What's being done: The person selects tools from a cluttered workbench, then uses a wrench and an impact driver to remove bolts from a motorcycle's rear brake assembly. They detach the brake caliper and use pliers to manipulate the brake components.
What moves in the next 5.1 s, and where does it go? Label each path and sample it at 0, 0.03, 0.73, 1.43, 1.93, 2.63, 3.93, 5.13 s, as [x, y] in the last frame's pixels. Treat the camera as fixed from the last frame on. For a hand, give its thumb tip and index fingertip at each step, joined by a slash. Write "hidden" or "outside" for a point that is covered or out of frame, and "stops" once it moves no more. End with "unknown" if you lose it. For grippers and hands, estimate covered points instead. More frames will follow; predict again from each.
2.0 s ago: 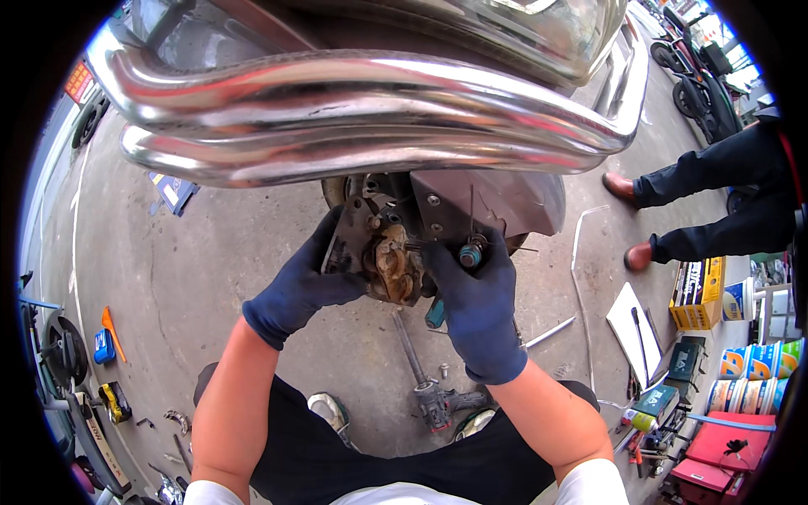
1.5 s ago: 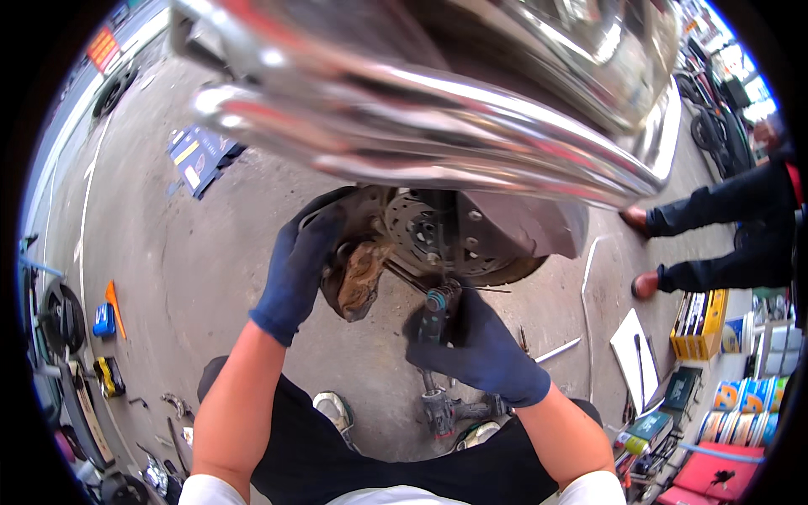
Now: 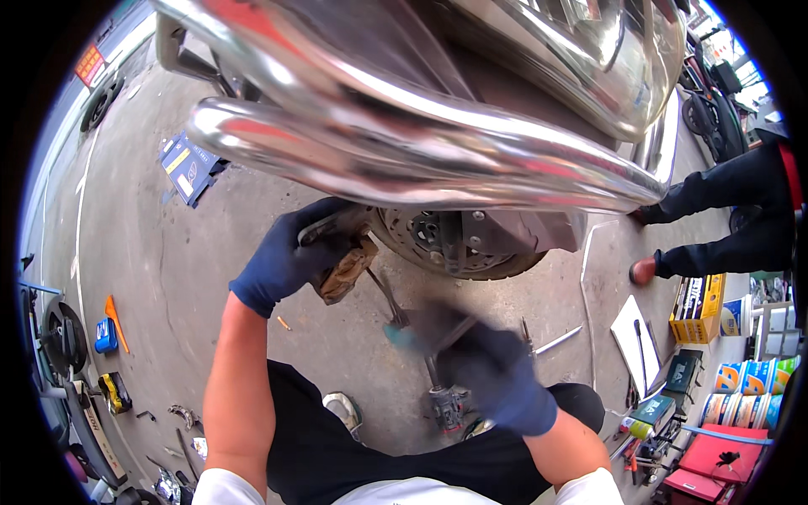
rusty brake caliper with bracket: [343, 256] [345, 256] [341, 254] [333, 241] [346, 256] [361, 259] [393, 222] [393, 222]
teal folding hex key set: [404, 331] [400, 341] [417, 296] [367, 228] [408, 292] [415, 290] [443, 304] [443, 304]
silver socket wrench handle: [557, 341] [557, 341] [557, 341] [557, 341] [557, 341] [557, 341] [556, 384] [547, 387]
long hex bit socket: [525, 332] [525, 332] [525, 332] [525, 332] [525, 332] [525, 332] [529, 386] [434, 343]
left hand: [342, 240]/[355, 203] [345, 244]/[358, 206] [337, 248]/[348, 204] [331, 241]/[344, 193] [349, 241]/[360, 199] [362, 260]/[372, 205] [519, 402]/[529, 371] [433, 354]/[429, 336]
right hand: [442, 359]/[423, 312] [422, 381]/[399, 335] [422, 346]/[416, 308] [404, 285]/[385, 254] [429, 320]/[437, 303] [426, 302]/[433, 295] [549, 403]/[547, 379] [533, 372]/[536, 361]

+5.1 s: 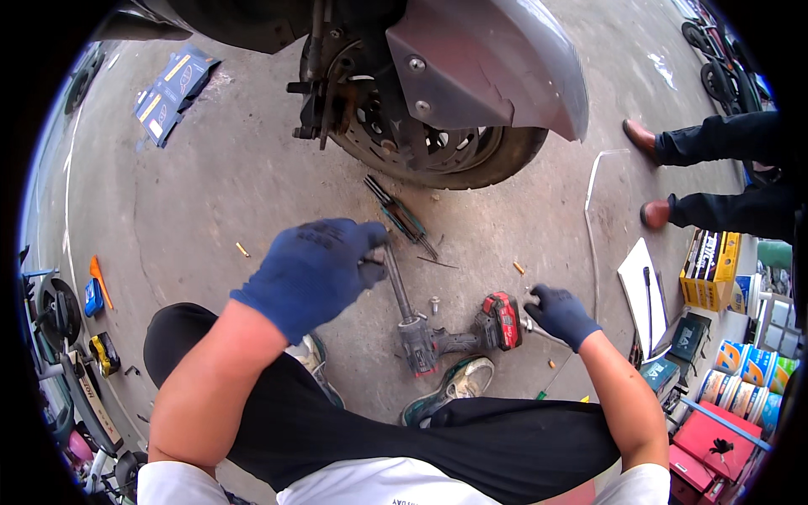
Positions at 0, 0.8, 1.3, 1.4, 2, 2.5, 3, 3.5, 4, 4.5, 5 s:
rusty brake caliper with bracket: [322, 104] [322, 104] [322, 104] [322, 104] [322, 104] [322, 104] [307, 99] [312, 149] [313, 148] [321, 144] [327, 143]
grey and red cordless impact driver: [442, 341] [435, 371] [547, 312] [560, 303] [523, 293] [496, 280] [547, 238] [546, 237] [539, 242] [518, 270] [528, 257]
long dark socket tube: [398, 283] [395, 272] [371, 294] stops
silver socket wrench handle: [540, 330] hidden hidden hidden hidden [563, 339] stops
long hex bit socket: [375, 255] [380, 258] [405, 270] [416, 259] hidden hidden [425, 172] [400, 158] [399, 167] [384, 164] [397, 165]
left hand: [376, 271]/[373, 247] [396, 249]/[393, 265] [423, 282]/[406, 275] [440, 278]/[415, 267] [438, 243]/[438, 228] [425, 237]/[427, 223] [332, 121]/[296, 70] [276, 125]/[303, 82] [282, 120]/[310, 85] [295, 128]/[315, 84] [298, 134]/[318, 81]
right hand: [523, 309]/[528, 296] [456, 383]/[452, 358] [510, 364]/[518, 311] [522, 348]/[526, 299] [486, 341]/[472, 317] [469, 325]/[453, 320] [520, 277]/[489, 270] [506, 286]/[478, 271] [504, 292]/[472, 280] [481, 300]/[468, 258] [480, 307]/[479, 264]

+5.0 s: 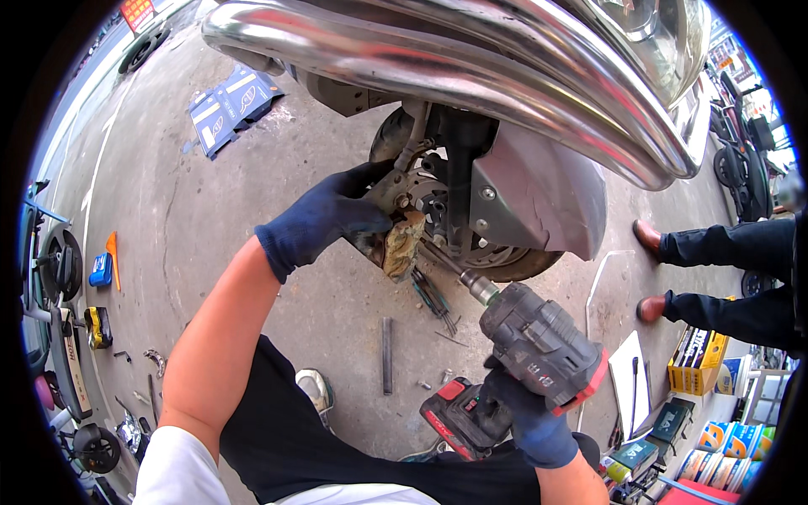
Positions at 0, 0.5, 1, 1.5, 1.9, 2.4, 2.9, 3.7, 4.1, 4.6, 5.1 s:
rusty brake caliper with bracket: [395, 231] [395, 231] [391, 194] stops
grey and red cordless impact driver: [537, 351] [539, 350] [575, 372] [563, 384] [568, 385] [541, 359] [546, 371] stops
long hex bit socket: [444, 259] [448, 262] [486, 292] [467, 311] [474, 314] [473, 348] [474, 365] [467, 364] [469, 365] [468, 373] [468, 358]
brake pad retaining pin: hidden hidden [437, 256] [434, 288] [440, 291] [454, 331] [465, 361] [452, 359] [457, 361] [457, 369] [449, 354]
left hand: [379, 221]/[396, 171] [382, 224]/[395, 171] [396, 221]/[384, 159] [422, 294]/[442, 273] [425, 297]/[441, 283] [451, 351]/[451, 342] [460, 368]/[452, 360] [448, 370]/[446, 365] [460, 365]/[454, 362] [459, 374]/[451, 374] [450, 361]/[450, 354]
right hand: [494, 384]/[499, 352] [502, 382]/[496, 357] [540, 405]/[526, 380] [527, 416]/[517, 385] [531, 415]/[524, 383] [532, 374]/[538, 353] [481, 373]/[494, 366] [480, 370]/[490, 370] [480, 370]/[491, 371] [471, 377]/[492, 375] [479, 367]/[493, 365]

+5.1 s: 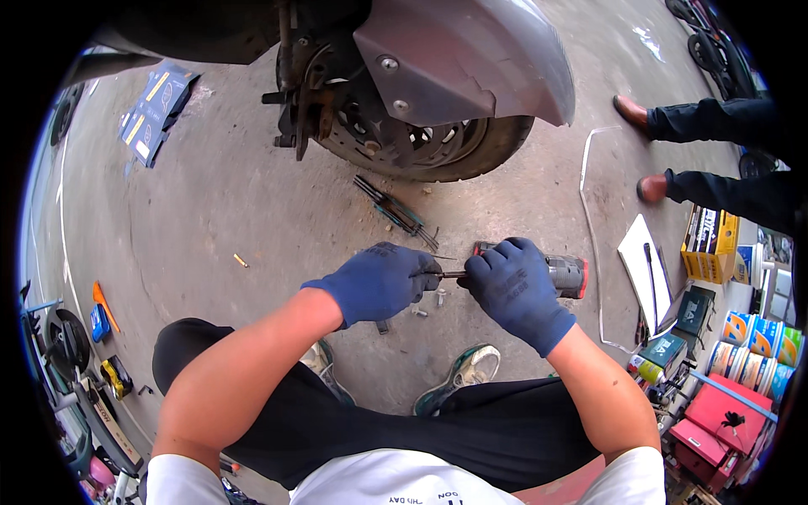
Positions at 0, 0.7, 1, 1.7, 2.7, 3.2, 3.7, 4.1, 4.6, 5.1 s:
rusty brake caliper with bracket: [299, 116] [299, 116] [299, 116] [299, 116] [299, 116] [299, 116] [295, 151] [295, 156] [310, 154] [327, 147]
grey and red cordless impact driver: [558, 275] [558, 275] [558, 275] [542, 274] [516, 303] [541, 297] [537, 259] [533, 263] [533, 263] [533, 243]
long hex bit socket: [452, 274] [368, 306] [372, 305] [457, 280] [445, 292] [426, 248] [403, 177] [380, 194] [383, 190] [394, 179]
brake pad retaining pin: [427, 274] [337, 312] [345, 309] [328, 248] stops
left hand: [429, 282]/[430, 274] [344, 155]/[337, 126] [334, 148]/[328, 128] [446, 296]/[441, 284] [438, 298]/[442, 287] [395, 215]/[402, 213] [275, 142]/[274, 98] [258, 167]/[266, 126] [271, 121]/[293, 90] [292, 123]/[302, 89]
right hand: [468, 282]/[483, 276] [377, 301]/[388, 293] [378, 308]/[385, 301] [537, 302]/[548, 265] [528, 338]/[525, 276] [505, 334]/[506, 291] [496, 313]/[491, 265] [495, 320]/[484, 286] [498, 314]/[503, 272] [498, 291]/[486, 283]

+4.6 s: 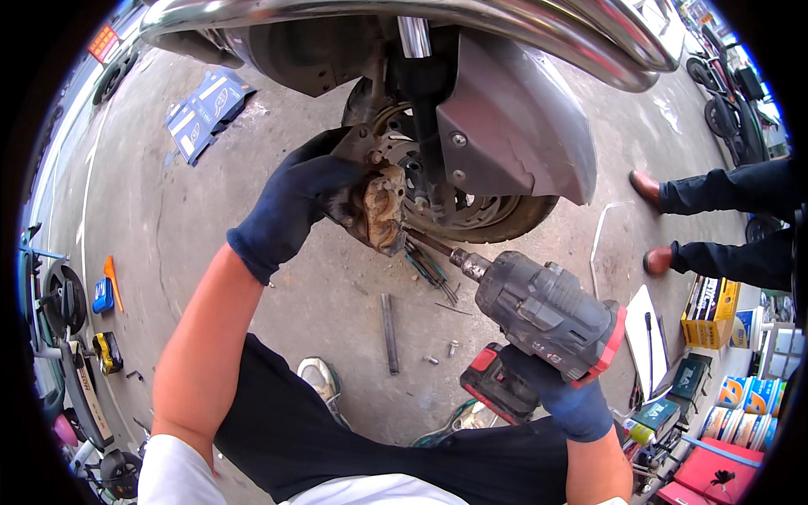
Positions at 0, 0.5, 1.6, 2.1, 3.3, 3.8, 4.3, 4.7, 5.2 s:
rusty brake caliper with bracket: [376, 199] [389, 197] [387, 196] [377, 182] [364, 160] stops
grey and red cordless impact driver: [545, 322] [546, 304] [544, 309] [580, 310] [550, 322] stops
long hex bit socket: [433, 244] [443, 236] [442, 238] [484, 245] [473, 324] [458, 326] [396, 315] [389, 315] [428, 318]
brake pad retaining pin: hidden hidden hidden [437, 218] [471, 315] [444, 319] [375, 311] [371, 297] [371, 297]
left hand: [353, 164]/[369, 139] [368, 169]/[373, 138] [367, 172]/[370, 135] [370, 178]/[364, 132] [461, 332]/[452, 327] [439, 339]/[433, 332] [360, 208]/[354, 200] [346, 196]/[341, 192] [346, 223]/[328, 230]
right hand: [515, 360]/[522, 326] [517, 340]/[507, 334] [512, 350]/[502, 330] [554, 350]/[543, 328] [487, 333]/[495, 327] [477, 325]/[488, 319] [401, 324]/[404, 319] [404, 317]/[402, 312] [435, 312]/[444, 305]

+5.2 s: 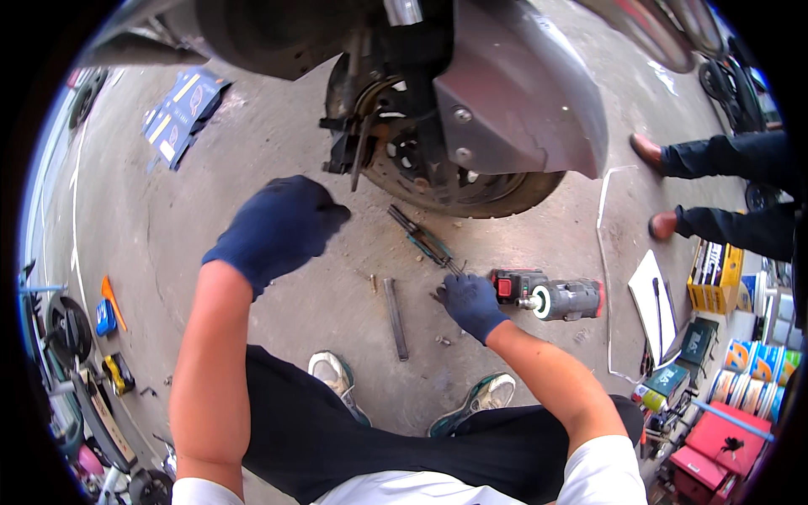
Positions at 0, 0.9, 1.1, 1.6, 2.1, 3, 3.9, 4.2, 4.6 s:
rusty brake caliper with bracket: [350, 144] [379, 173] [387, 174] [391, 165] [393, 171] [398, 187] [389, 176] [402, 185] [380, 169]
worn brake pad: hidden hidden hidden hidden hidden [431, 275] [424, 296] [401, 287] [401, 287]
left hand: [342, 215]/[323, 224] [368, 168]/[369, 126] [382, 163]/[380, 128] [394, 138]/[383, 138] [394, 138]/[382, 138] [383, 107]/[392, 124] [388, 130]/[377, 111] [389, 179]/[376, 126] [392, 196]/[376, 138]
right hand: [444, 291]/[452, 283] [385, 154]/[379, 160] [398, 159]/[387, 161] [393, 161]/[412, 137] [408, 160]/[412, 142] [416, 269]/[445, 241] [428, 299]/[429, 295] [453, 235]/[449, 219] [402, 170]/[417, 160]

